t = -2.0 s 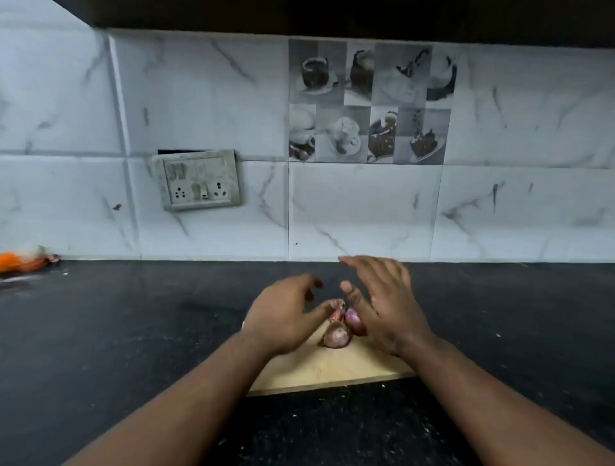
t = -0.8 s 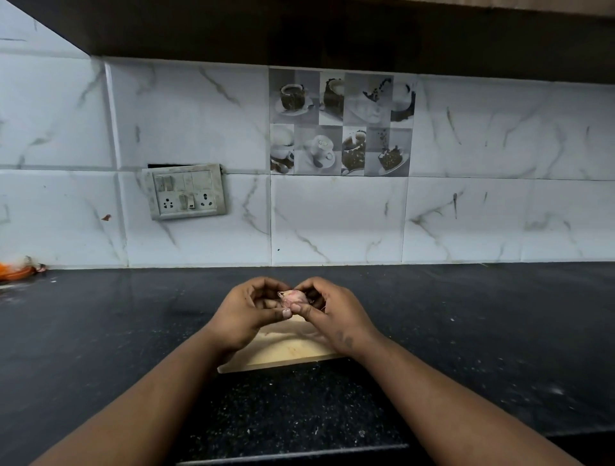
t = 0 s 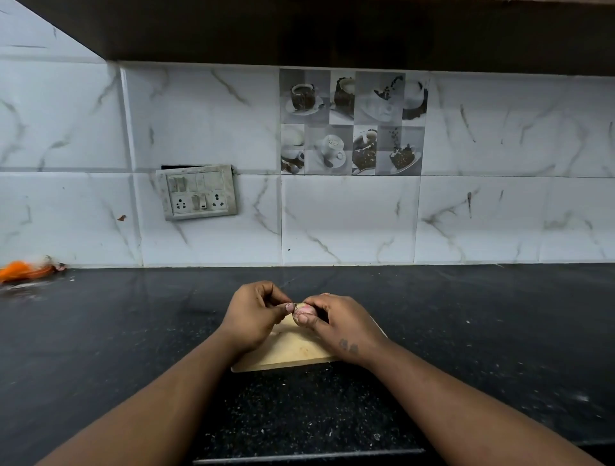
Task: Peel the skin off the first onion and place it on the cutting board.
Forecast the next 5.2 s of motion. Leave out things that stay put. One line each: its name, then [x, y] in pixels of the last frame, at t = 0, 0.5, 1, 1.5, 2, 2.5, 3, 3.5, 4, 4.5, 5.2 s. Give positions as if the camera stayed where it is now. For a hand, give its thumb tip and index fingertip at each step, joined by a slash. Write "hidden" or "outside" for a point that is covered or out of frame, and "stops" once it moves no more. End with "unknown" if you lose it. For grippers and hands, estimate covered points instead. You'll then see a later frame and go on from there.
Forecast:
small purple onion: [305, 312] [304, 312] [308, 306] [306, 304] [308, 314] [316, 326] [312, 321] [315, 320] [314, 321] [325, 349] [334, 347]
left hand: [291, 309]/[287, 310] [291, 304]/[285, 309] [292, 302]/[287, 293] [298, 309]/[296, 293] [298, 305]/[300, 306] [305, 317]/[304, 314] [303, 308]/[304, 308] [305, 314]/[304, 311] [303, 315]/[301, 316] [297, 334]/[300, 337] [314, 342]/[314, 340]
right hand: [298, 313]/[302, 316] [296, 311]/[303, 316] [298, 318]/[309, 305] [306, 306]/[316, 302] [305, 321]/[308, 309] [316, 336]/[312, 317] [315, 328]/[309, 308] [317, 324]/[318, 309] [306, 344]/[314, 318] [331, 362]/[320, 340] [328, 358]/[323, 339]

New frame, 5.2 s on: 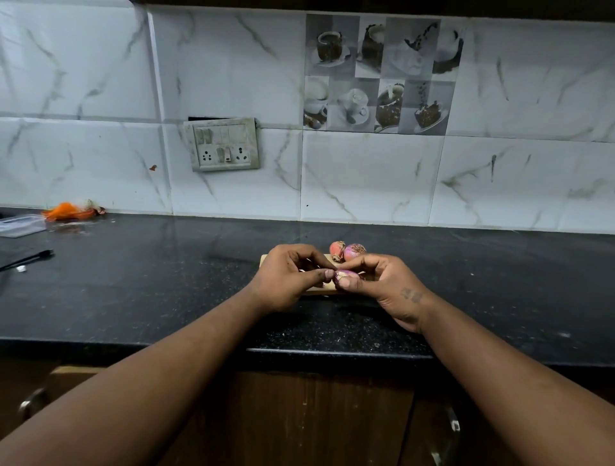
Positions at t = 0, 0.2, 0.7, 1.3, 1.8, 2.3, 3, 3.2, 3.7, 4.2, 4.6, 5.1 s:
small purple onion: [346, 279] [342, 281] [339, 276] [347, 267] [347, 266] [341, 275] [350, 275] [350, 277] [349, 276] [349, 275] [349, 273] [349, 266]
left hand: [329, 274]/[329, 272] [327, 274]/[330, 274] [321, 269]/[322, 268] [328, 273]/[329, 273] [331, 281]/[337, 280] [328, 276]/[328, 283] [337, 273]/[336, 267] [340, 274]/[342, 270] [336, 270]/[340, 266] [337, 274]/[333, 277] [330, 267]/[327, 267] [344, 270]/[345, 256]
right hand: [341, 284]/[337, 271] [337, 290]/[333, 274] [336, 290]/[336, 273] [342, 282]/[349, 259] [346, 269]/[354, 256] [341, 268]/[345, 259] [349, 255]/[345, 267] [347, 255]/[348, 272] [346, 256]/[348, 271] [345, 256]/[349, 270] [348, 255]/[346, 266] [354, 245]/[337, 271]

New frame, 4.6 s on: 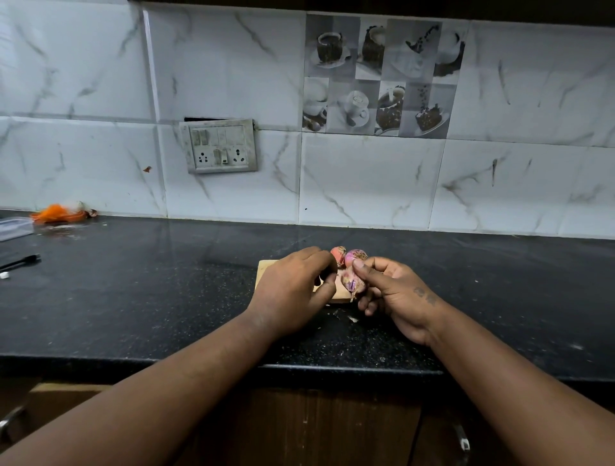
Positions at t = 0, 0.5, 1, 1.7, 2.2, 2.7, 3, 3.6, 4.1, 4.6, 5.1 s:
small purple onion: [353, 282] [352, 275] [344, 277] [347, 278] [337, 281] [339, 279] [339, 278] [342, 273] [340, 271] [343, 275] [338, 281]
left hand: [332, 275]/[329, 275] [347, 279]/[348, 264] [340, 275]/[341, 259] [331, 267]/[336, 261] [331, 267]/[329, 267] [338, 282]/[333, 270] [338, 280]/[336, 267] [335, 274]/[340, 261] [340, 274]/[337, 265] [336, 272]/[337, 265] [337, 274]/[335, 271]
right hand: [351, 262]/[348, 274] [358, 252]/[339, 279] [349, 274]/[338, 270] [350, 268]/[337, 270] [342, 280]/[333, 278] [340, 285]/[340, 274] [342, 285]/[340, 273] [343, 278]/[342, 264] [343, 285]/[342, 268] [348, 278]/[340, 269] [346, 283]/[339, 271]

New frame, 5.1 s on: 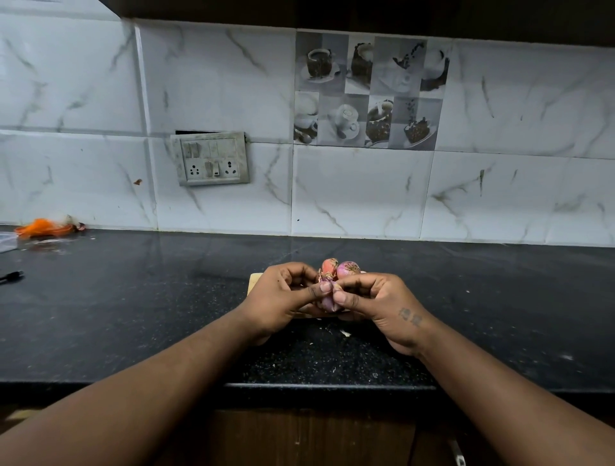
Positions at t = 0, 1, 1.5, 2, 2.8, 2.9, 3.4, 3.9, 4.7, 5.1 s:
small purple onion: [330, 295] [365, 273] [353, 286] [345, 298] [348, 303] [347, 303] [352, 299] [348, 295] [347, 303] [346, 297]
left hand: [328, 289]/[326, 285] [301, 278]/[306, 282] [299, 275]/[298, 272] [341, 302]/[334, 298] [335, 303]/[329, 305] [334, 299]/[332, 300] [331, 307]/[346, 305] [341, 305]/[342, 291] [341, 305]/[336, 307] [331, 292]/[334, 297]
right hand: [338, 298]/[330, 285] [370, 268]/[361, 260] [355, 286]/[349, 274] [343, 303]/[352, 293] [349, 311]/[357, 300] [350, 310]/[356, 298] [353, 307]/[358, 291] [355, 302]/[357, 287] [344, 309]/[351, 301] [351, 309]/[356, 298]

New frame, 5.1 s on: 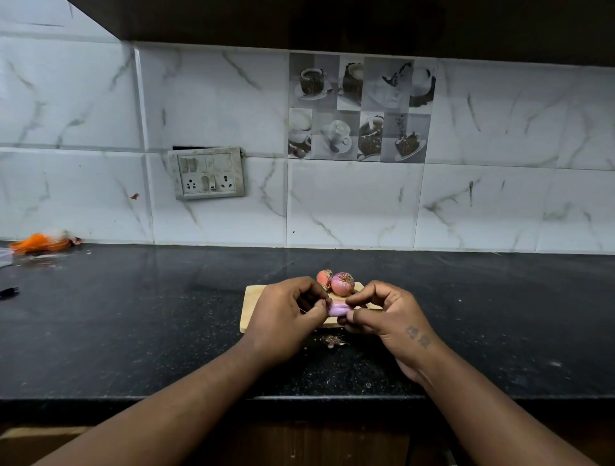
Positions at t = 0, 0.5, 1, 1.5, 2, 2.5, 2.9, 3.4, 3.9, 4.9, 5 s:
small purple onion: [339, 308] [348, 297] [341, 303] [341, 303] [345, 311] [343, 311] [345, 312] [349, 304] [347, 306] stops
left hand: [324, 303]/[327, 308] [299, 293]/[305, 297] [336, 309]/[333, 304] [313, 302]/[323, 305] [338, 312]/[344, 299] [329, 305]/[336, 304] [339, 314]/[339, 307] [322, 304]/[320, 306] [334, 310]/[336, 302] [332, 307]/[345, 296] [336, 310]/[341, 308]
right hand: [345, 320]/[349, 309] [354, 309]/[359, 290] [344, 309]/[345, 296] [347, 311]/[346, 297] [342, 320]/[346, 294] [337, 320]/[344, 296] [338, 324]/[352, 295] [345, 308]/[349, 288] [348, 311]/[349, 302] [342, 310]/[344, 303] [341, 310]/[344, 303]

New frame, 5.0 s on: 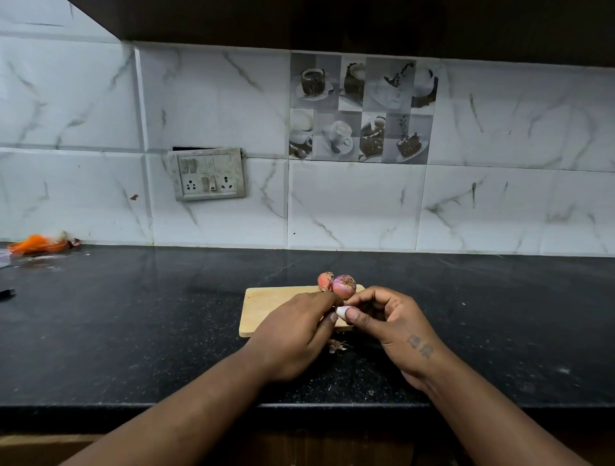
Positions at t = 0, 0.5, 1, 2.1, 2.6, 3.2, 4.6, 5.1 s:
small purple onion: [345, 312] [346, 314] [345, 317] [348, 311] [357, 304] [348, 310] [348, 290] [332, 298]
left hand: [337, 314]/[343, 312] [329, 322]/[326, 321] [323, 320]/[324, 329] [309, 299]/[305, 313] [333, 306]/[336, 306] [334, 307]/[329, 314] [328, 306]/[312, 317] [326, 297]/[331, 290]
right hand: [343, 314]/[346, 307] [341, 321]/[335, 303] [338, 324]/[335, 315] [343, 315]/[340, 311] [359, 297]/[355, 281] [341, 318]/[335, 299] [345, 289]/[340, 278] [333, 298]/[329, 293]

